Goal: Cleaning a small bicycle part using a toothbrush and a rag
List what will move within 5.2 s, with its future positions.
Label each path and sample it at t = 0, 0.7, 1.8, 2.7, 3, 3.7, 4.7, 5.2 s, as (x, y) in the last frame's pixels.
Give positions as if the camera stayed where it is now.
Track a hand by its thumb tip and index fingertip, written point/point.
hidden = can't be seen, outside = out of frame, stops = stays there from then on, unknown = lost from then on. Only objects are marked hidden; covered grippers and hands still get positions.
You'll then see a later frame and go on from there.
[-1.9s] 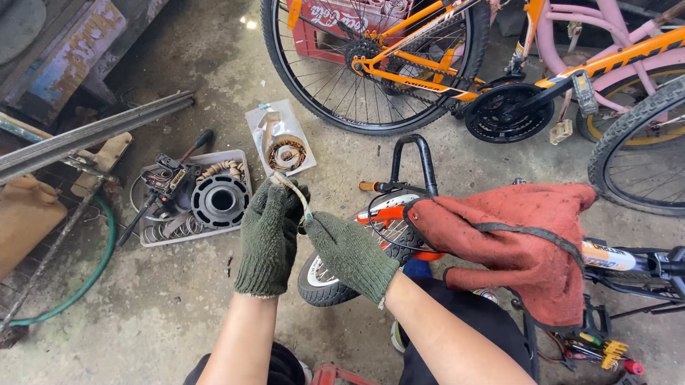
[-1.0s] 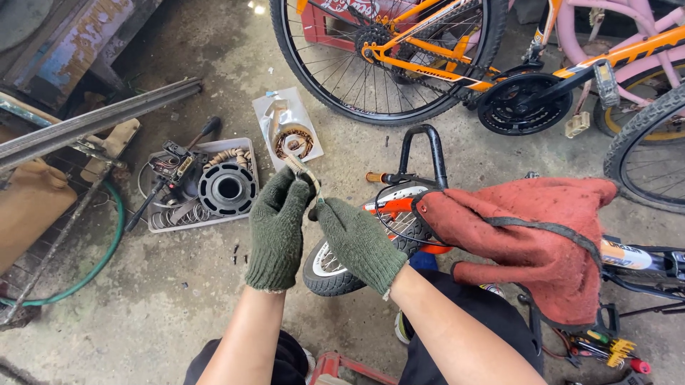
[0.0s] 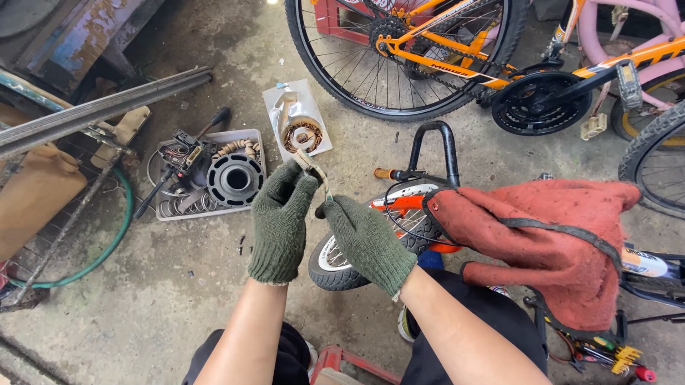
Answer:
white and teal toothbrush: (326, 187) (325, 191) (327, 188) (320, 198) (317, 199) (334, 178) (337, 183) (336, 186)
small metal bolt: (306, 170) hidden (303, 169) (288, 166) (287, 168) (298, 163) (308, 168) (307, 170)
left hand: (315, 179)/(304, 161) (313, 179)/(293, 157) (309, 179)/(303, 163) (287, 175)/(292, 167) (282, 170)/(287, 173) (294, 173)/(293, 164) (309, 176)/(307, 163) (305, 178)/(304, 171)
right hand: (319, 210)/(321, 207) (336, 237)/(320, 214) (313, 218)/(324, 216) (331, 251)/(318, 216) (329, 249)/(318, 216) (329, 206)/(337, 206) (342, 207)/(347, 202) (338, 205)/(341, 205)

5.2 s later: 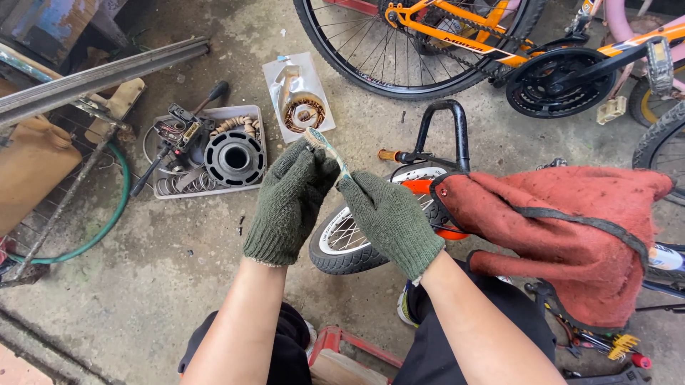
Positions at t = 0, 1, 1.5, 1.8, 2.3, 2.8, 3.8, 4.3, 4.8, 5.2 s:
left hand: (310, 157)/(309, 149) (305, 159)/(315, 143) (301, 151)/(292, 123) (302, 152)/(292, 123) (307, 156)/(287, 125) (311, 160)/(276, 121) (321, 161)/(292, 122) (322, 162)/(289, 119) (316, 167)/(289, 126) (302, 155)/(283, 124)
right hand: (344, 186)/(347, 186) (346, 190)/(349, 189) (350, 206)/(344, 189) (349, 209)/(342, 190) (349, 214)/(336, 190) (354, 218)/(339, 192) (349, 195)/(354, 202) (369, 192)/(371, 194) (362, 194)/(363, 200) (346, 194)/(348, 198)

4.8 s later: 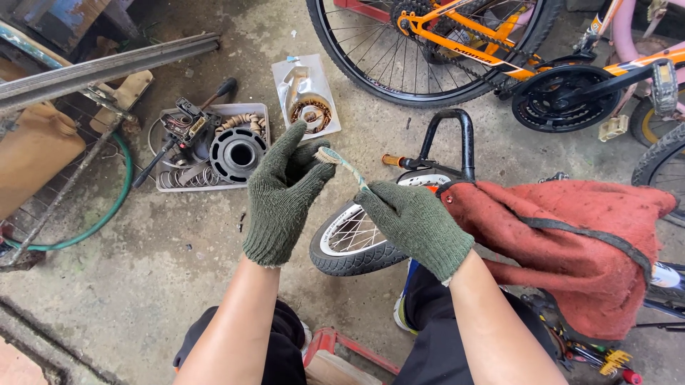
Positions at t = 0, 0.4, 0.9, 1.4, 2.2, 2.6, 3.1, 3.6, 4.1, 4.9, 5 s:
white and teal toothbrush: (356, 175) (350, 177) (343, 178) (343, 174) (340, 179) (345, 176) (338, 182) (341, 178) (346, 174) (343, 178) (339, 182)
left hand: (326, 169)/(300, 126) (313, 156)/(295, 123) (306, 159)/(297, 130) (311, 161)/(301, 128) (308, 161)/(306, 129) (314, 160)/(311, 131) (311, 160)/(302, 129) (309, 157)/(300, 126) (322, 168)/(310, 136) (316, 163)/(304, 132) (315, 159)/(298, 127)
right hand: (369, 199)/(369, 204) (353, 197)/(354, 201) (360, 223)/(346, 197) (355, 215)/(345, 192) (350, 221)/(339, 200) (333, 223)/(345, 212) (345, 224)/(335, 205) (349, 219)/(338, 200) (351, 218)/(342, 196) (348, 220)/(338, 200) (318, 237)/(332, 222)

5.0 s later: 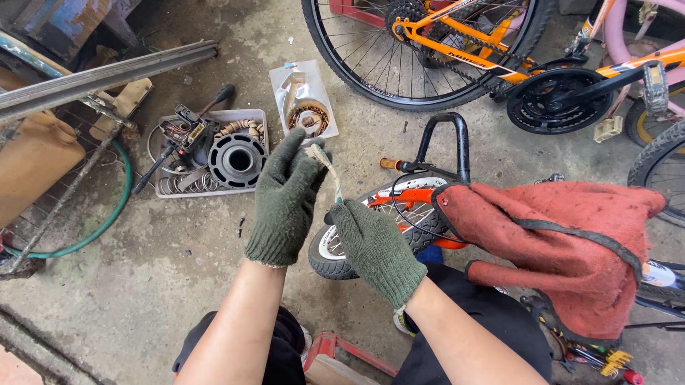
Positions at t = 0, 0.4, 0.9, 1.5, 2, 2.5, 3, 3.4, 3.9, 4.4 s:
left hand: (311, 162)/(294, 131) (317, 168)/(293, 131) (308, 163)/(287, 130) (320, 170)/(305, 138) (310, 163)/(297, 135) (307, 164)/(291, 135) (319, 168)/(305, 140) (321, 168)/(307, 140) (316, 167)/(299, 135) (312, 163)/(294, 137)
right hand: (316, 239)/(330, 224) (344, 225)/(333, 205) (342, 232)/(332, 207) (344, 222)/(333, 202) (337, 234)/(326, 211) (342, 243)/(332, 210) (343, 232)/(333, 206) (344, 230)/(333, 205) (340, 247)/(332, 232) (333, 241)/(330, 218)

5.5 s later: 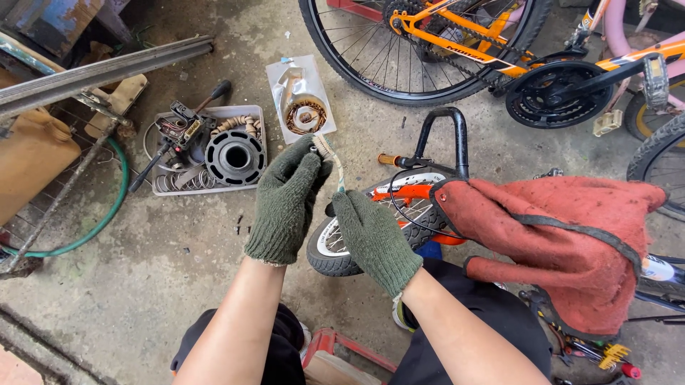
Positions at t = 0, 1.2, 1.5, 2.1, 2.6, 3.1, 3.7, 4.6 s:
left hand: (312, 157)/(311, 140) (309, 155)/(303, 145) (307, 153)/(303, 145) (313, 158)/(307, 150) (312, 156)/(310, 148) (321, 160)/(318, 153) (318, 166)/(315, 154) (316, 161)/(312, 150)
right hand: (346, 220)/(336, 198) (341, 207)/(347, 207) (362, 223)/(349, 206) (360, 222)/(348, 208) (348, 201)/(348, 212) (352, 222)/(343, 199) (353, 221)/(343, 197) (344, 223)/(335, 204)

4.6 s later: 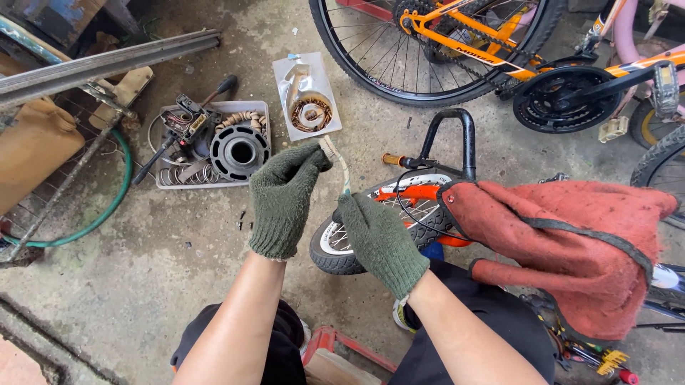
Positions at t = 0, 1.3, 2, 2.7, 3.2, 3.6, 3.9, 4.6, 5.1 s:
white and teal toothbrush: (346, 176) (363, 154) (328, 149) (294, 160) (301, 141) (297, 149) (314, 153) (320, 165) (320, 162)
small metal bolt: (322, 149) (325, 165) (296, 180) (276, 200) (288, 216) (304, 229) (306, 237) hidden hidden
left hand: (322, 156)/(319, 145) (324, 169)/(321, 157) (297, 186)/(296, 166) (291, 212)/(281, 186) (293, 220)/(287, 206) (306, 235)/(304, 224) (305, 243)/(306, 231) (311, 241)/(310, 239) (311, 238)/(310, 240)
right hand: (348, 219)/(339, 200) (339, 182)/(346, 178) (308, 177)/(313, 184) (283, 198)/(296, 194) (291, 168)/(308, 168) (291, 175)/(300, 169) (289, 173)/(305, 164) (298, 189)/(300, 174) (296, 185)/(304, 179)

